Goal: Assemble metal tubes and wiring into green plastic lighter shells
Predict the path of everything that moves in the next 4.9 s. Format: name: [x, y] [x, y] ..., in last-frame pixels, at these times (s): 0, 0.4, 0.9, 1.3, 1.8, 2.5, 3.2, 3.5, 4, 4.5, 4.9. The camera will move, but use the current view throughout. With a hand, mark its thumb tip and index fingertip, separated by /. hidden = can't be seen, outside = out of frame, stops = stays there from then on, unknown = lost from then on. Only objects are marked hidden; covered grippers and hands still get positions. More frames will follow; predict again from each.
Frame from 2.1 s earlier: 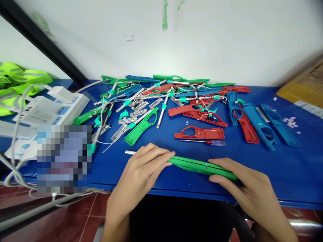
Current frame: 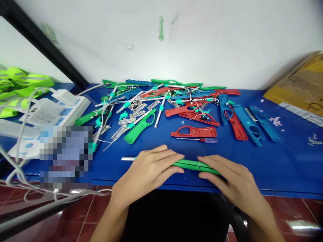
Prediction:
green lighter shell with metal tube: [188, 165] [188, 165] [188, 165] [187, 165] [186, 158] [188, 159] [190, 157] [192, 157] [189, 158] [187, 162] [184, 166]
left hand: [183, 171]/[186, 159] [185, 172]/[185, 162] [183, 170]/[185, 160] [183, 169]/[185, 163] [178, 161]/[180, 153] [179, 160]/[181, 154] [177, 158]/[178, 149] [184, 168]/[182, 147] [181, 165]/[182, 149] [181, 167]/[185, 156] [184, 174]/[187, 161]
right hand: [204, 173]/[198, 160] [204, 172]/[198, 162] [202, 173]/[198, 162] [202, 172]/[197, 164] [212, 166]/[205, 157] [216, 169]/[207, 160] [212, 163]/[217, 171] [212, 163]/[227, 181] [204, 165]/[201, 148] [196, 168]/[192, 159] [188, 169]/[185, 161]

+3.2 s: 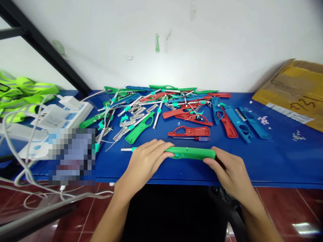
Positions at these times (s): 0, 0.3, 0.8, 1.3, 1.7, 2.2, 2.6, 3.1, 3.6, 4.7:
green lighter shell with metal tube: [185, 153] [187, 153] [184, 154] [182, 158] [180, 161] [179, 160] [183, 158] [181, 158] [184, 158] [180, 153]
left hand: [173, 153]/[174, 146] [180, 163]/[178, 144] [178, 161]/[178, 147] [177, 162]/[180, 153] [179, 168]/[183, 157] [179, 166]/[182, 159] [176, 164]/[182, 154] [164, 158]/[174, 153] [165, 157]/[171, 147] [168, 159]/[167, 153]
right hand: [204, 156]/[210, 165] [204, 156]/[218, 173] [197, 160]/[195, 145] [190, 163]/[187, 155] [183, 164]/[180, 157] [183, 163]/[180, 159] [196, 164]/[191, 154] [203, 164]/[194, 155] [205, 168]/[202, 160] [209, 153]/[202, 142]

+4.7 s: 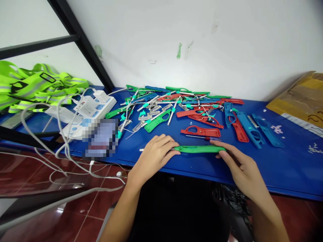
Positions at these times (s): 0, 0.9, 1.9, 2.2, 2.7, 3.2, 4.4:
green lighter shell with metal tube: [192, 149] [180, 146] [182, 147] [186, 147] [191, 146] [196, 157] [199, 148]
left hand: [181, 153]/[179, 148] [177, 146]/[176, 144] [178, 147]/[178, 145] [175, 144]/[177, 142] [172, 142]/[177, 140] [187, 156]/[191, 152] [200, 154]/[202, 140]
right hand: [219, 152]/[213, 142] [180, 151]/[179, 142] [186, 150]/[178, 144] [188, 153]/[187, 138] [208, 152]/[208, 150] [209, 165]/[210, 156] [210, 153]/[211, 151]

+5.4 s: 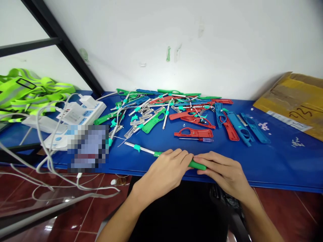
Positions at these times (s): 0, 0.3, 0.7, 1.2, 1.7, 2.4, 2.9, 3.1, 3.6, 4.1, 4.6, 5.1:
green lighter shell with metal tube: [192, 163] [188, 160] [186, 157] [186, 159] [188, 164] [187, 158] [182, 153] stops
left hand: [187, 164]/[190, 163] [191, 169]/[192, 149] [168, 155]/[174, 148] [173, 158]/[179, 152] [179, 170]/[186, 157] [179, 165]/[182, 150] [177, 160]/[178, 149] [176, 158]/[179, 145] [179, 159]/[178, 148] stops
right hand: [201, 169]/[192, 159] [205, 165]/[197, 157] [211, 162]/[205, 156] [202, 168]/[195, 154] [204, 171]/[197, 160] [192, 165]/[186, 152] [189, 157]/[183, 148] [190, 158]/[184, 147] [191, 157]/[186, 148] [193, 157]/[187, 147] [194, 159]/[188, 148] [194, 161]/[187, 149]

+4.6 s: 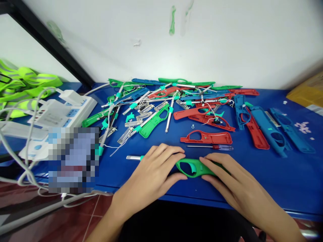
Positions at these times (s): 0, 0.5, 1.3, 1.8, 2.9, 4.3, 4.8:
green lighter shell with metal tube: [195, 168] [195, 168] [194, 168] [196, 170] [198, 172] [209, 173] [210, 177]
left hand: [187, 177]/[187, 159] [187, 177]/[187, 160] [183, 175]/[185, 161] [189, 179]/[188, 166] [194, 178]/[194, 174] [185, 174]/[197, 173] [185, 173]/[198, 169]
right hand: [208, 177]/[199, 160] [207, 177]/[198, 161] [204, 176]/[195, 163] [205, 175]/[197, 162] [207, 181]/[199, 173] [222, 181]/[220, 165] [225, 186]/[221, 176]

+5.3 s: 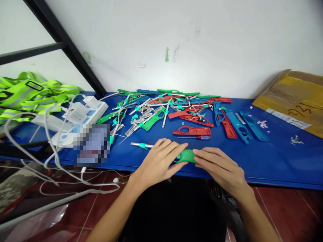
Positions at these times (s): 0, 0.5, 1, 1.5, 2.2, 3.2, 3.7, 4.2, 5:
left hand: [187, 163]/[190, 146] [186, 161]/[187, 146] [182, 159]/[187, 153] [148, 133]/[142, 115] [165, 152]/[169, 149] [165, 152]/[167, 148] [162, 150]/[165, 146] [169, 149]/[171, 145] [171, 154]/[171, 142]
right hand: [201, 166]/[194, 156] [201, 159]/[193, 152] [198, 163]/[191, 154] [205, 155]/[200, 150] [206, 159]/[201, 152] [198, 167]/[196, 155] [194, 160]/[193, 150] [197, 158]/[193, 148] [201, 150]/[197, 150]

